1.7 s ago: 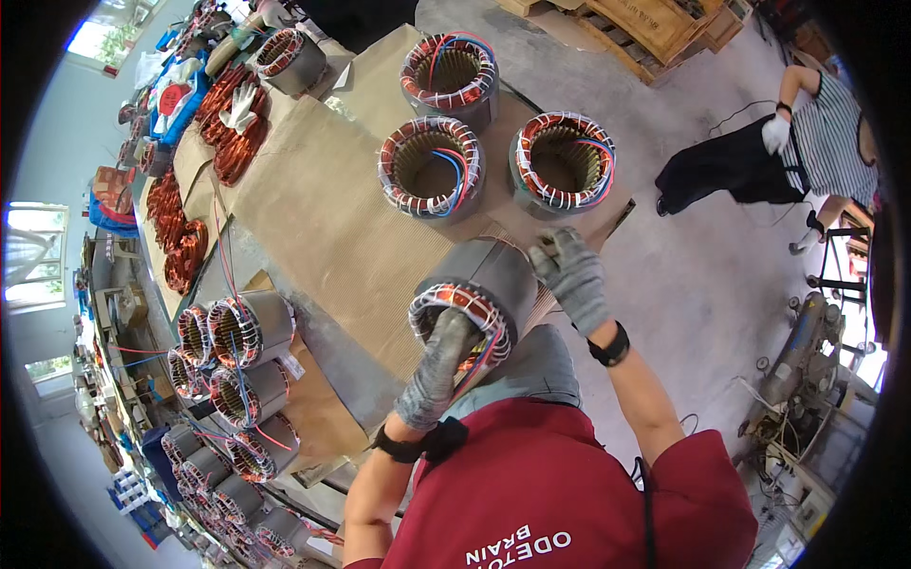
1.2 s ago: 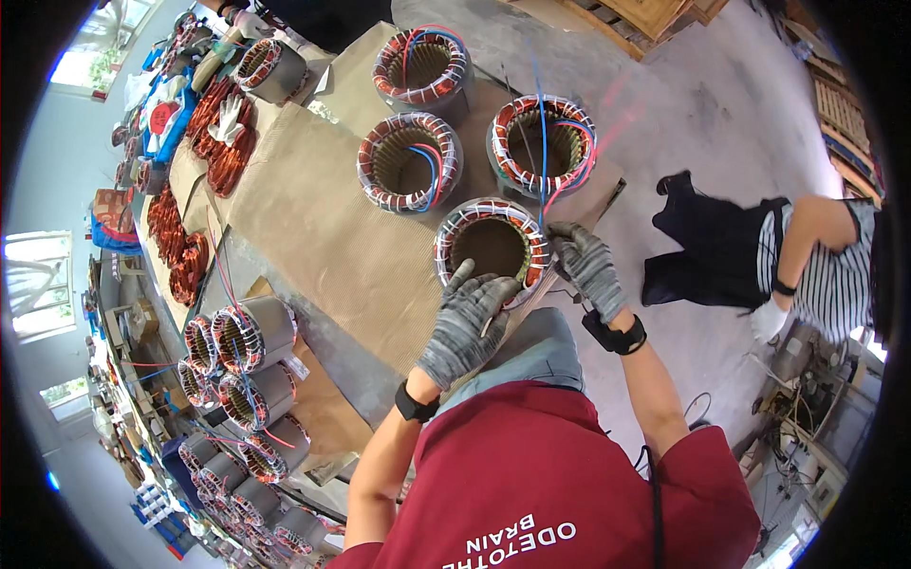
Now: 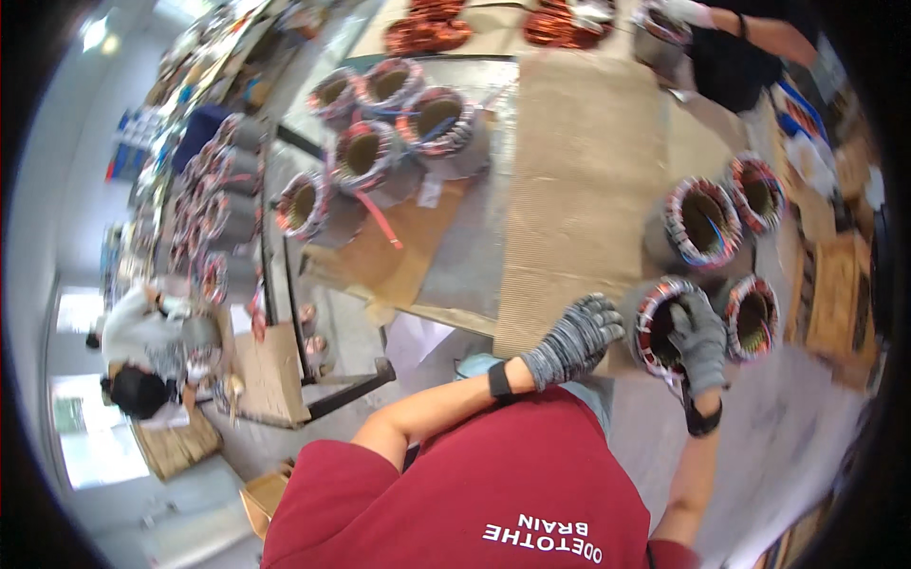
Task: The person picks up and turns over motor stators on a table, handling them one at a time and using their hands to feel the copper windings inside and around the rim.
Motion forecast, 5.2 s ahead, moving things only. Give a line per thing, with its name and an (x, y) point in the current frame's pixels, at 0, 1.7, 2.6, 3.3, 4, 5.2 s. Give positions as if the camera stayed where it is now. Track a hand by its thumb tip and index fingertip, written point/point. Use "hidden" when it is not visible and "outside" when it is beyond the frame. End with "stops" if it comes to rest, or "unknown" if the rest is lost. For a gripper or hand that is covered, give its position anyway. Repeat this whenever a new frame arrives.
steel stator with copper windings: (660, 327) (661, 346) stops
steel stator with copper windings: (319, 209) (336, 245) (480, 295) (471, 284) (488, 302) (465, 270)
left hand: (600, 343)/(619, 334) (310, 219)/(327, 224) (437, 331)/(446, 296) (403, 287)/(420, 289) (401, 346)/(412, 347) (412, 355)/(407, 332)
right hand: (676, 312)/(680, 299) (345, 256)/(350, 257) (513, 313)/(520, 326) (571, 302)/(566, 292) (543, 337)/(535, 319) (522, 292)/(517, 278)

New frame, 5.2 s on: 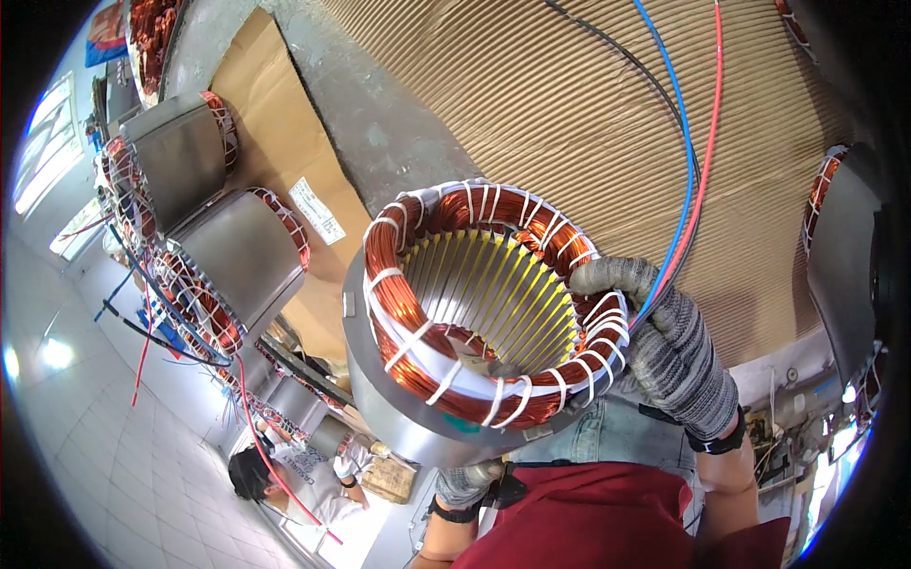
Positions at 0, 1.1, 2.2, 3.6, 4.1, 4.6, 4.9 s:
steel stator with copper windings: (481, 324) (494, 343) (437, 313) (462, 414) (472, 368) (445, 378) (458, 348)
left hand: (495, 474)/(474, 406) (488, 488)/(478, 425) (343, 437)/(358, 379) (506, 440)/(500, 371) (340, 359)/(379, 302) (539, 501)/(550, 477) (569, 460)/(542, 412)
right hand: (620, 335)/(590, 281) (648, 344)/(632, 303) (698, 259)/(679, 264) unknown

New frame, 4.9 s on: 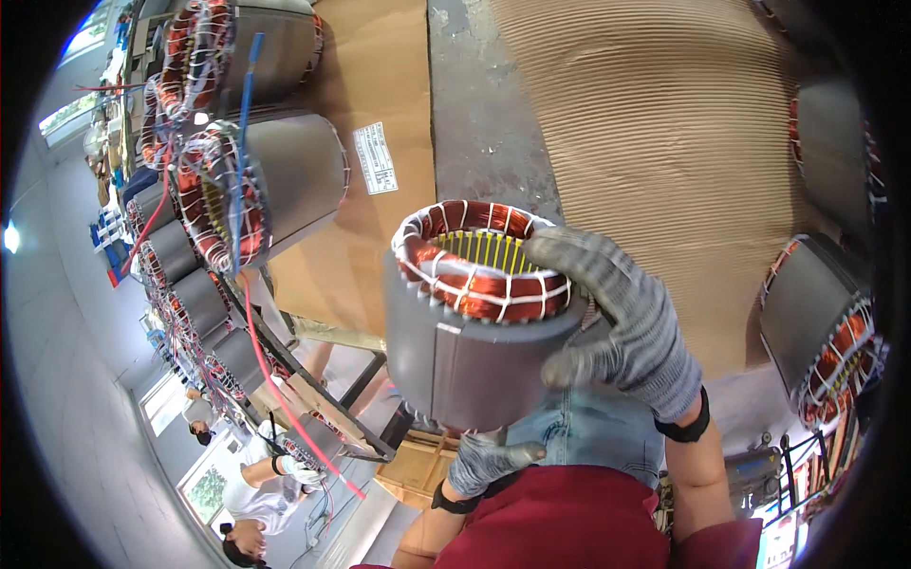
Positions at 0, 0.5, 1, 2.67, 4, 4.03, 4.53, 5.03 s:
steel stator with copper windings: (481, 316) (521, 335) (463, 307) (490, 339) (486, 302) (488, 307) (461, 357) (399, 325)
left hand: (545, 447)/(523, 401) (527, 470)/(516, 427) (500, 454)/(486, 411) (425, 460)/(434, 422) (444, 383)/(438, 337) (457, 383)/(442, 335) (461, 349)/(461, 324) (357, 252)/(389, 236)
right hand: (539, 373)/(553, 255) (571, 439)/(596, 323) (588, 295)/(570, 259) (686, 302)/(667, 283) (692, 280)/(691, 255) (682, 281)/(682, 251) (564, 315)/(585, 272) (379, 415)/(376, 356)

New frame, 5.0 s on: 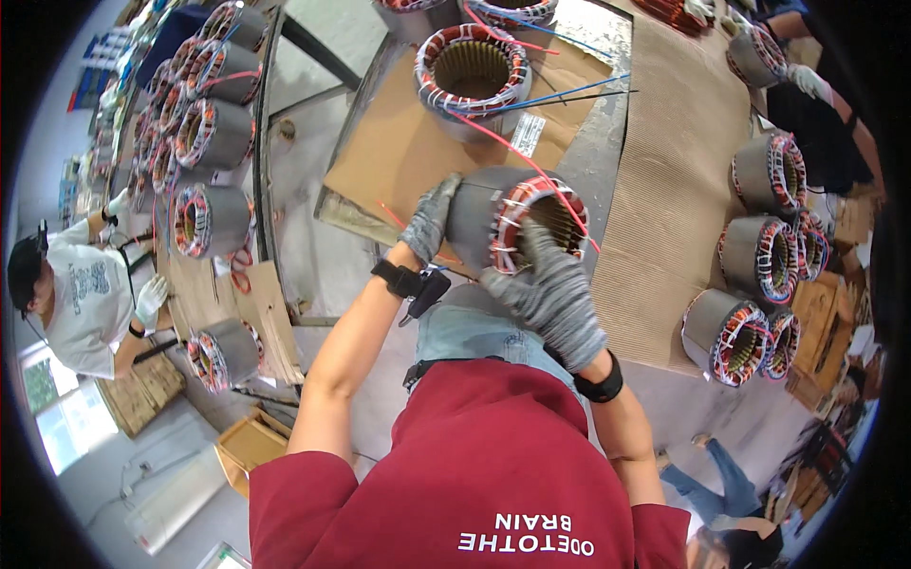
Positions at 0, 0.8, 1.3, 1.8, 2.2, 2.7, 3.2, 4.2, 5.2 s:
steel stator with copper windings: (515, 225) (484, 227) (535, 221) (628, 230) (670, 245) (668, 246) (668, 246) (650, 249) (705, 227)
left hand: (456, 178)/(470, 186) (460, 221)/(465, 191) (443, 192)/(470, 197) (599, 250)/(604, 237) (640, 443)/(667, 431) (588, 371)/(602, 352) (552, 327)/(564, 311) (605, 219)/(614, 231) (660, 189)/(671, 199)
right hand: (492, 273)/(516, 228) (571, 305)/(567, 306) (528, 275)/(560, 251) (644, 277)/(671, 262) (675, 289)/(691, 270) (695, 328)/(713, 311) (713, 303)/(706, 313) (691, 295)/(685, 269) (692, 311)/(714, 286)

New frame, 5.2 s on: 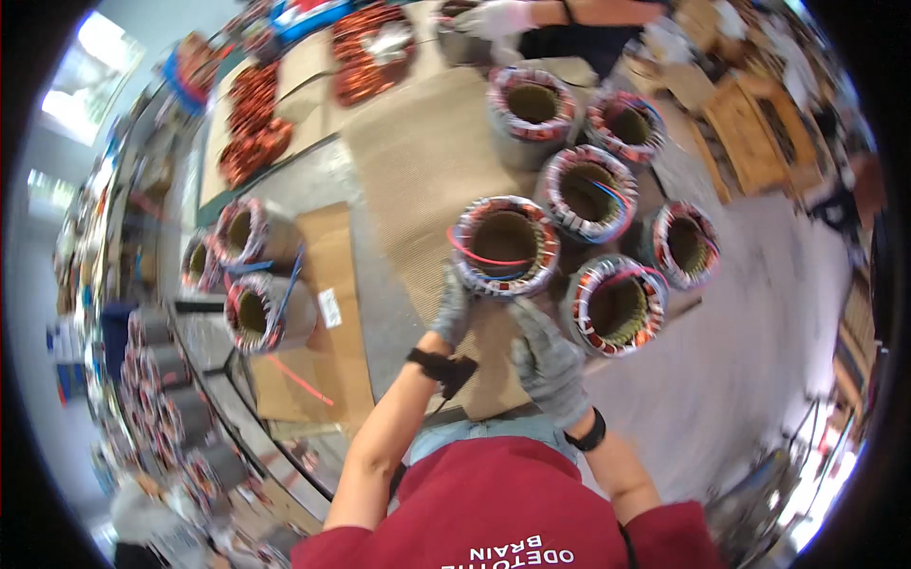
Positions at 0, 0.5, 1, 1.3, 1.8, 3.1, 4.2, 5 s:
steel stator with copper windings: (504, 248) (535, 253) stops
steel stator with copper windings: (270, 312) (270, 312) (267, 298) (266, 321) (316, 352) (357, 405) (340, 404) (361, 419)
left hand: (447, 254)/(479, 243) (415, 341)/(410, 326) (263, 290)/(256, 270) (270, 321)/(255, 299) (276, 350)/(295, 340) (299, 463)/(320, 455) (346, 481)/(321, 459) (293, 443)/(316, 440)
right hand: (520, 342)/(519, 307) (522, 363)/(515, 359) (281, 378)/(267, 351) (297, 354)/(291, 327) (337, 372)/(349, 352) (384, 377)/(380, 372) (370, 358)/(360, 352) (411, 373)/(403, 366)

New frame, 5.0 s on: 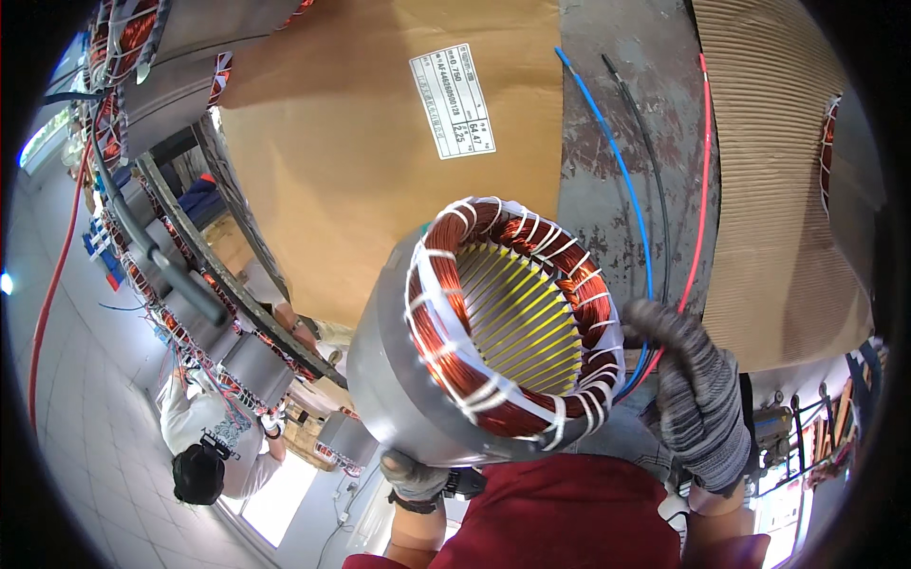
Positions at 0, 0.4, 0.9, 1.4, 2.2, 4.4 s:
steel stator with copper windings: (481, 334) (451, 312) (424, 295) (395, 271) (444, 265) (460, 315)
left hand: (377, 464)/(404, 390) (380, 449)/(394, 371) (329, 429)/(362, 363) (281, 384)/(309, 328) (419, 375)/(417, 306) (434, 435)/(468, 365)
right hand: (663, 360)/(637, 323) (681, 329)/(672, 249) (678, 313)/(679, 215) (661, 345)/(672, 234) (654, 270)/(612, 233) (532, 294)/(445, 222)

